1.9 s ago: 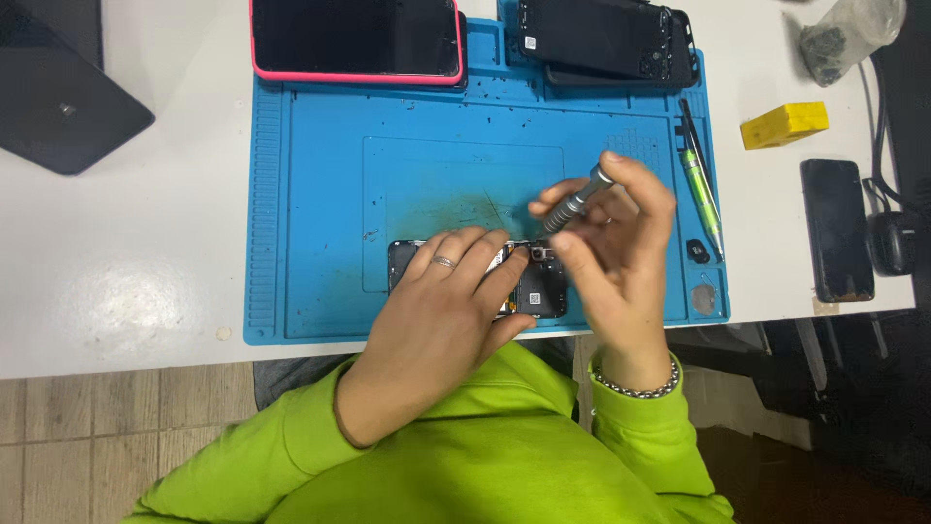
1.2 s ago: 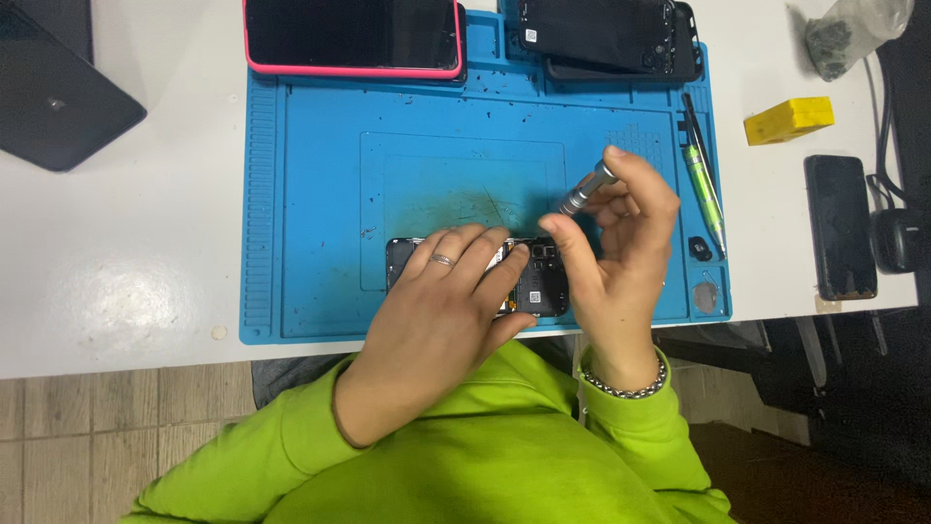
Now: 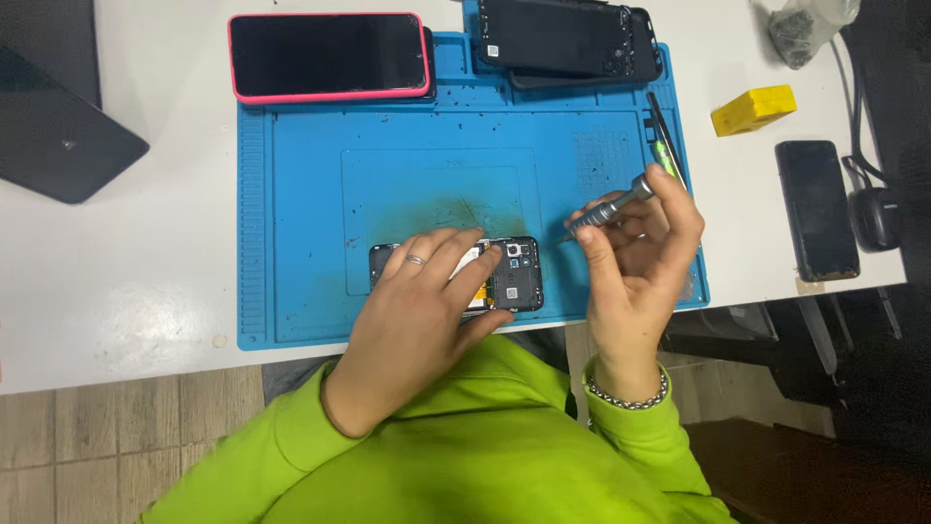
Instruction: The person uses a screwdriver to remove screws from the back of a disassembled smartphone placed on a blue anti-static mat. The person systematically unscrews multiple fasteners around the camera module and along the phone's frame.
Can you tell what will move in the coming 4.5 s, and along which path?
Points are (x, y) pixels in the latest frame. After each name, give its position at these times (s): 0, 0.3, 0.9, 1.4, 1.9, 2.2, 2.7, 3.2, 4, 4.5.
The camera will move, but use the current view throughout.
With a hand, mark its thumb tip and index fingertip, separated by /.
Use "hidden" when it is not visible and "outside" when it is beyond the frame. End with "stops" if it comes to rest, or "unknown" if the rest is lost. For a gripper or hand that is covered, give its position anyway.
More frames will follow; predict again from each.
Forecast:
gray metal precision screwdriver: (608, 210) (601, 222) (589, 224) (583, 223) (577, 223) (581, 219) (581, 225) stops
right hand: (587, 225)/(655, 172) (581, 240)/(639, 188) (572, 243)/(620, 193) (555, 250)/(609, 199) (550, 251)/(592, 194) (551, 252)/(599, 190) (555, 248)/(606, 197) (567, 245)/(599, 200) (555, 249)/(607, 195) (558, 248)/(605, 195)

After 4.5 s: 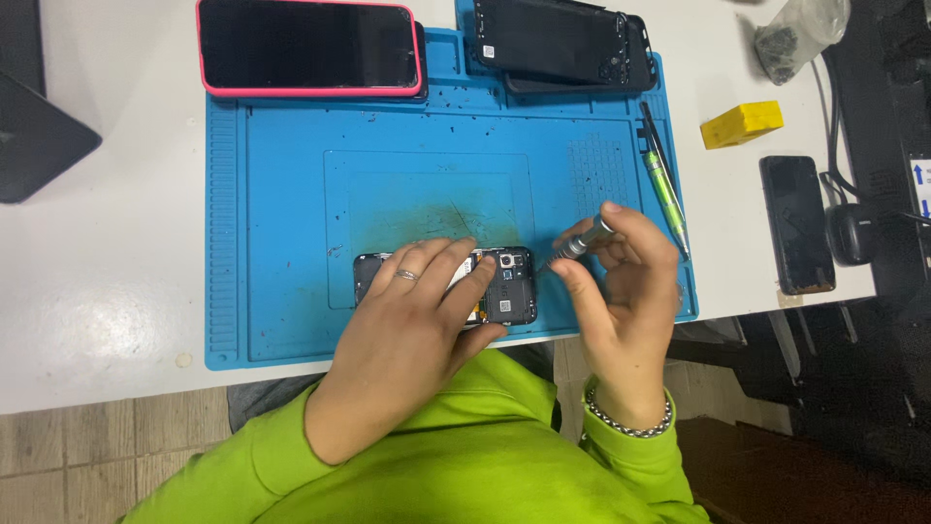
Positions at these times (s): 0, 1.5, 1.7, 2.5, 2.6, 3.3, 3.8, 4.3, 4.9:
gray metal precision screwdriver: (579, 243) (569, 255) (573, 249) (575, 245) (573, 249) (574, 249) (589, 237) (536, 205) (558, 205)
right hand: (558, 264)/(610, 212) (567, 277)/(596, 229) (548, 275)/(606, 219) (551, 276)/(607, 215) (588, 263)/(604, 219) (554, 274)/(609, 219) (569, 250)/(638, 213) (523, 218)/(584, 178) (543, 214)/(614, 180)

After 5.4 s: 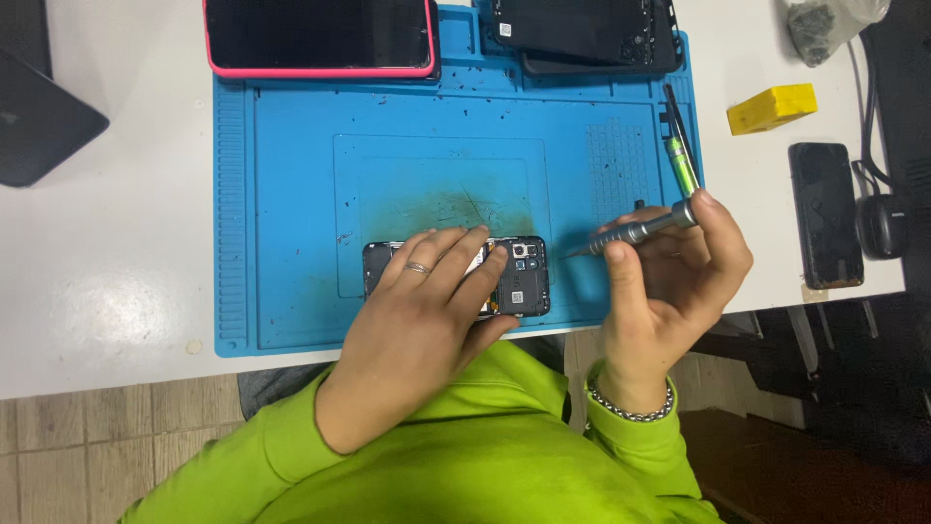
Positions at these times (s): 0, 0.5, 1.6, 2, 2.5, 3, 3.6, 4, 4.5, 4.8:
gray metal precision screwdriver: (634, 233) (607, 263) (600, 271) (596, 274) (598, 269) (594, 270) (592, 276) (595, 268) stops
right hand: (618, 241)/(700, 206) (595, 273)/(656, 240) (592, 286)/(645, 251) (578, 288)/(640, 254) (581, 286)/(639, 245) (610, 274)/(631, 244) (618, 275)/(634, 253) (571, 298)/(634, 238) (571, 300)/(636, 238) (569, 285)/(633, 233)

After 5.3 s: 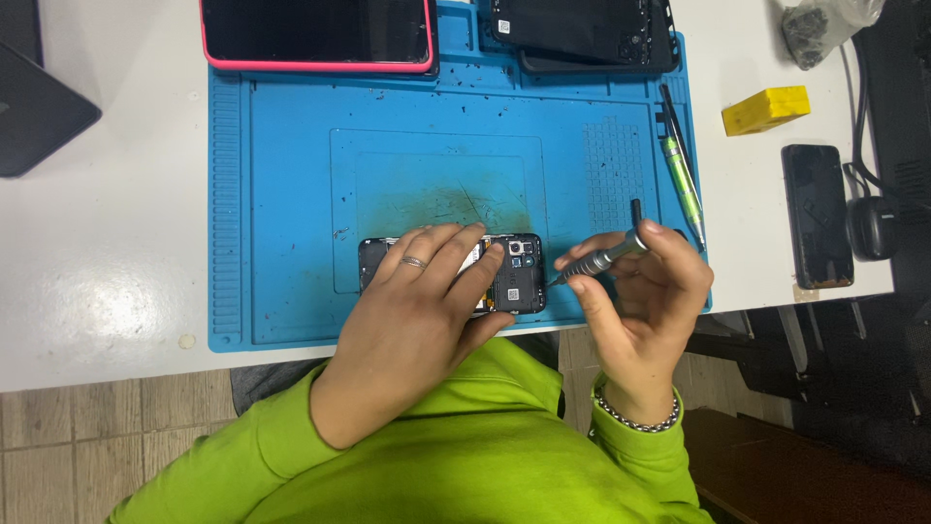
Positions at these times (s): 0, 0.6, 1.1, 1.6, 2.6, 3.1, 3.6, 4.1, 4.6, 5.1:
gray metal precision screwdriver: (599, 259) (586, 273) (588, 279) (591, 271) (601, 269) (599, 267) (598, 267) (597, 267) (596, 266) (588, 272)
right hand: (577, 278)/(644, 232) (565, 301)/(620, 260) (555, 305)/(626, 261) (561, 291)/(633, 254) (584, 289)/(643, 248) (579, 288)/(641, 246) (580, 287)/(639, 244) (579, 288)/(637, 246) (579, 288)/(638, 246) (588, 292)/(625, 253)

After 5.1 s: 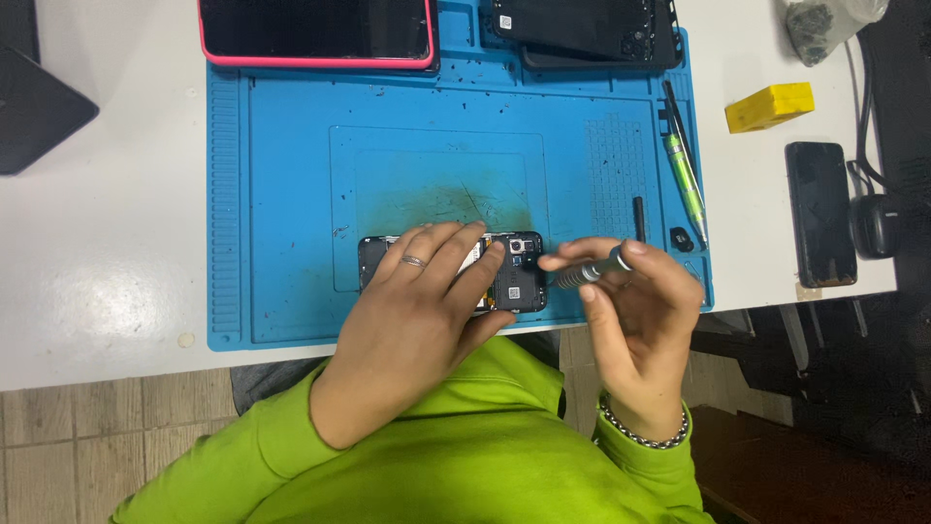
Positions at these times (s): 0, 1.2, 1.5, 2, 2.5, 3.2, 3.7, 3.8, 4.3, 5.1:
right hand: (590, 291)/(628, 251) (569, 298)/(629, 248) (576, 288)/(627, 246) (599, 281)/(632, 244) (608, 281)/(628, 244) (582, 278)/(645, 236) (584, 284)/(635, 240) (579, 293)/(629, 247) (589, 286)/(635, 246) (586, 283)/(654, 247)

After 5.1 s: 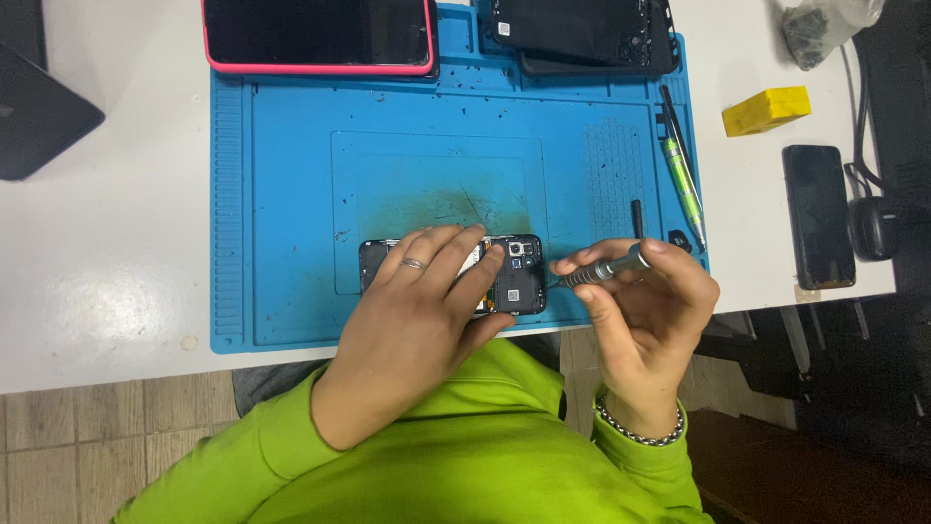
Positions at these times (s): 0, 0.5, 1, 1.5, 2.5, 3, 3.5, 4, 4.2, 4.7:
right hand: (585, 285)/(651, 248) (580, 287)/(640, 248) (582, 287)/(638, 250) (583, 289)/(632, 250) (589, 286)/(636, 249) (586, 287)/(630, 250) (567, 289)/(629, 246) stops

